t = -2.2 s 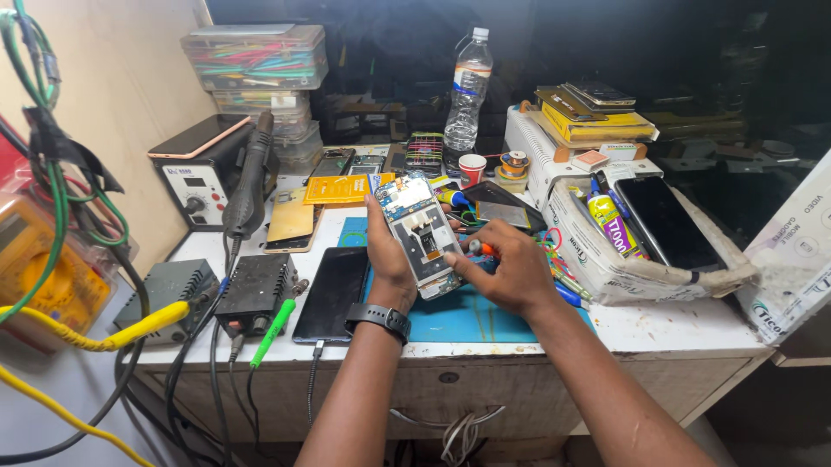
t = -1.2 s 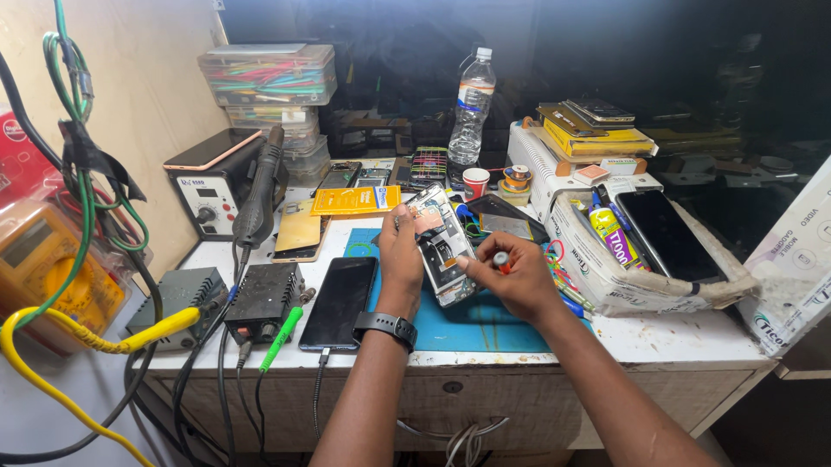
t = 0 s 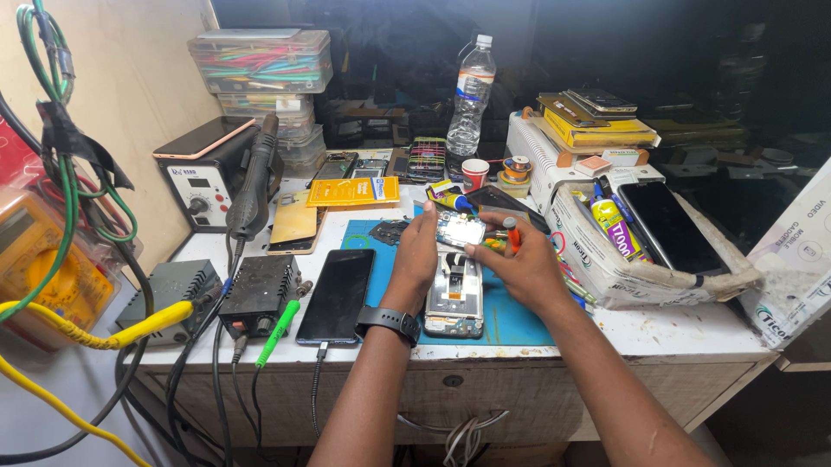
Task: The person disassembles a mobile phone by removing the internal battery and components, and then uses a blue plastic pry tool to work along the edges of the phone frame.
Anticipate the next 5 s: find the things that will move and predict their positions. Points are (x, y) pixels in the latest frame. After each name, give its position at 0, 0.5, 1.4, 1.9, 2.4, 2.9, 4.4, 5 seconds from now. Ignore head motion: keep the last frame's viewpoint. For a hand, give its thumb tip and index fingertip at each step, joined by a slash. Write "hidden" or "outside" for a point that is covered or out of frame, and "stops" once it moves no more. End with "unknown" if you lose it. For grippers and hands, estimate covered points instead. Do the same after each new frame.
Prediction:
opened phone with exposed internals: (456, 278) (461, 275) (463, 274) (456, 269) (454, 266) (452, 260) (476, 265) (426, 235)
orange precision screwdriver: (513, 236) (508, 237) (533, 232) (535, 231) (530, 235) (521, 238) (542, 227) (528, 212)
left hand: (427, 205)/(452, 218) (440, 218)/(453, 212) (469, 228)/(463, 202) (462, 225)/(451, 194) (459, 222)/(447, 192) (451, 215)/(436, 189) (464, 211)/(476, 218) (391, 197)/(404, 193)
right hand: (468, 251)/(482, 219) (477, 249)/(480, 219) (491, 229)/(492, 237) (500, 235)/(490, 230) (486, 247)/(483, 233) (480, 254)/(476, 231) (504, 220)/(502, 235) (524, 205)/(527, 203)

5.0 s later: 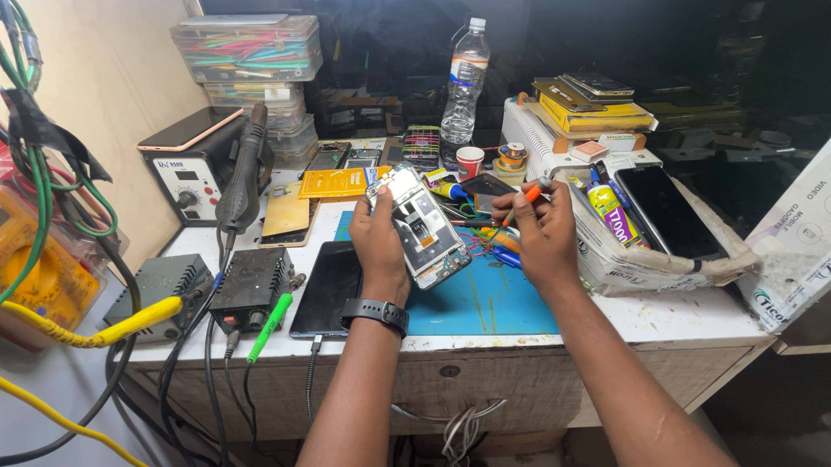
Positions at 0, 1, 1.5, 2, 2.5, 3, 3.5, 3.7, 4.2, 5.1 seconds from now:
opened phone with exposed internals: (419, 228) (418, 230) (434, 236) (444, 253) (448, 255) stops
orange precision screwdriver: (523, 202) (490, 185) (476, 177) (462, 190) (465, 197) (491, 154) (473, 162) (476, 160) (484, 159) (491, 164)
left hand: (382, 189)/(395, 184) (378, 187)/(394, 181) (407, 196)/(412, 194) (423, 207)/(430, 206) (428, 209)/(435, 211) (429, 209)/(439, 211) (432, 211)/(439, 210) (432, 210)/(441, 210) (433, 207)/(442, 205) (439, 203)/(447, 196)
right hand: (519, 194)/(522, 192) (425, 219)/(418, 205) (456, 182)/(464, 180) (438, 200)/(438, 197) (444, 210)/(441, 200) (489, 146)/(484, 143) (463, 163)/(490, 145) (464, 161)/(493, 143) (477, 151)/(509, 136) (488, 148)/(519, 144)

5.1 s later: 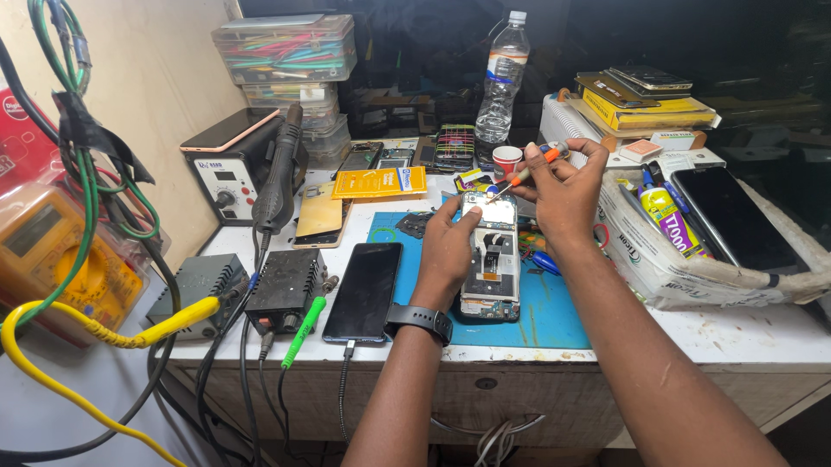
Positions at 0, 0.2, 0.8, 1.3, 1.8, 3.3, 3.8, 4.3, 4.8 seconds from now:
orange precision screwdriver: (534, 166) (534, 165) (529, 166) (527, 164) (521, 162) stops
left hand: (478, 207)/(485, 199) (478, 208)/(486, 201) (475, 211)/(483, 204) (474, 205)/(480, 209) (471, 205)/(475, 216) stops
right hand: (530, 149)/(564, 145) (530, 148)/(565, 145) (525, 151)/(560, 142) (522, 153)/(558, 139) (509, 156)/(551, 137) (504, 161)/(542, 142) stops

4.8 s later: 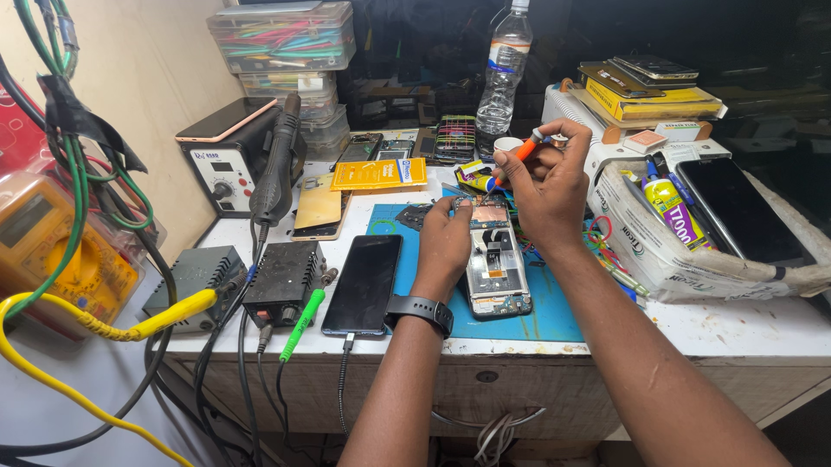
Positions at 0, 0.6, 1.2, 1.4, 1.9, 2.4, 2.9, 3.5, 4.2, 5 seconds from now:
orange precision screwdriver: (518, 156) (519, 161) (511, 164) (511, 164) (512, 164) (514, 164) (513, 164) (493, 164) (497, 168) (504, 162)
left hand: (467, 200)/(473, 203) (460, 204)/(463, 204) (459, 202)/(464, 203) (460, 203)/(463, 204) (460, 202)/(461, 203) (460, 202)/(463, 204) (460, 201)/(462, 203) (462, 204)/(464, 207) (461, 205)/(461, 205) (471, 204)/(454, 204)
right hand: (504, 153)/(542, 135) (516, 154)/(545, 138) (510, 161)/(534, 142) (510, 161)/(534, 142) (511, 160)/(534, 142) (514, 159)/(537, 142) (512, 159)/(535, 141) (491, 160)/(506, 137) (498, 162)/(517, 147) (507, 156)/(528, 143)

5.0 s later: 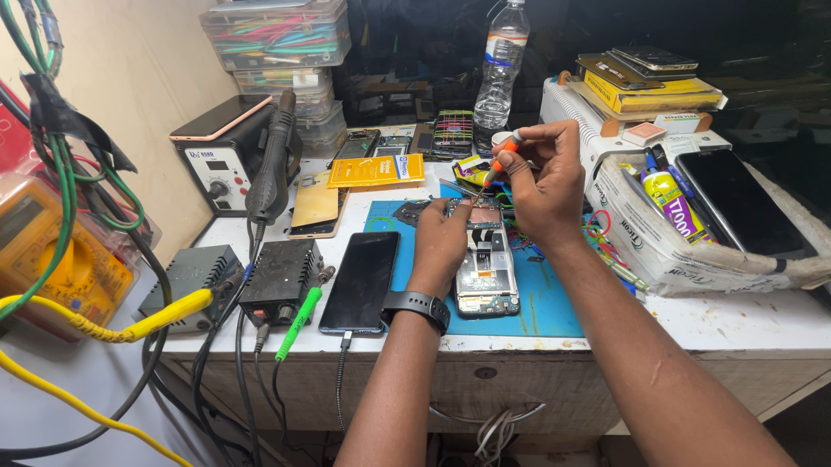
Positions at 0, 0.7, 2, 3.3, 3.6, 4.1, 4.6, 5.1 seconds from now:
left hand: (468, 201)/(452, 201) (466, 200)/(451, 200) (463, 201)/(454, 203) (477, 206)/(473, 201) stops
right hand: (505, 151)/(525, 138) (503, 152)/(523, 138) (499, 149)/(530, 134) (511, 140)/(547, 130) stops

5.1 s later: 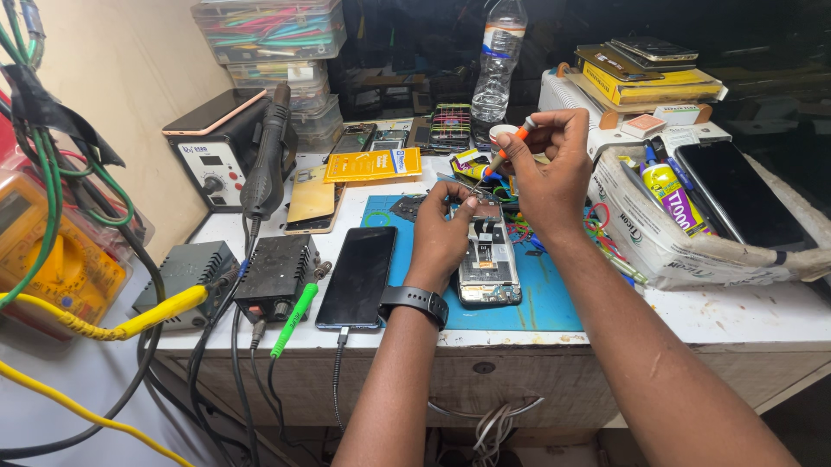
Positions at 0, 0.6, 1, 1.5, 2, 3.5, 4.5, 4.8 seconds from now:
orange precision screwdriver: (509, 145) (510, 145) (509, 145) (511, 144) (506, 148) (493, 156) stops
left hand: (476, 200)/(470, 199) (471, 200)/(470, 198) (471, 200)/(469, 197) (471, 201)/(469, 194) (466, 203)/(458, 177) (466, 203)/(454, 175) stops
right hand: (502, 134)/(536, 123) (502, 133)/(536, 121) (502, 134)/(538, 121) (504, 130)/(539, 119) (497, 137)/(528, 126) (496, 139)/(515, 126) (487, 147)/(520, 139) (487, 146)/(516, 135)

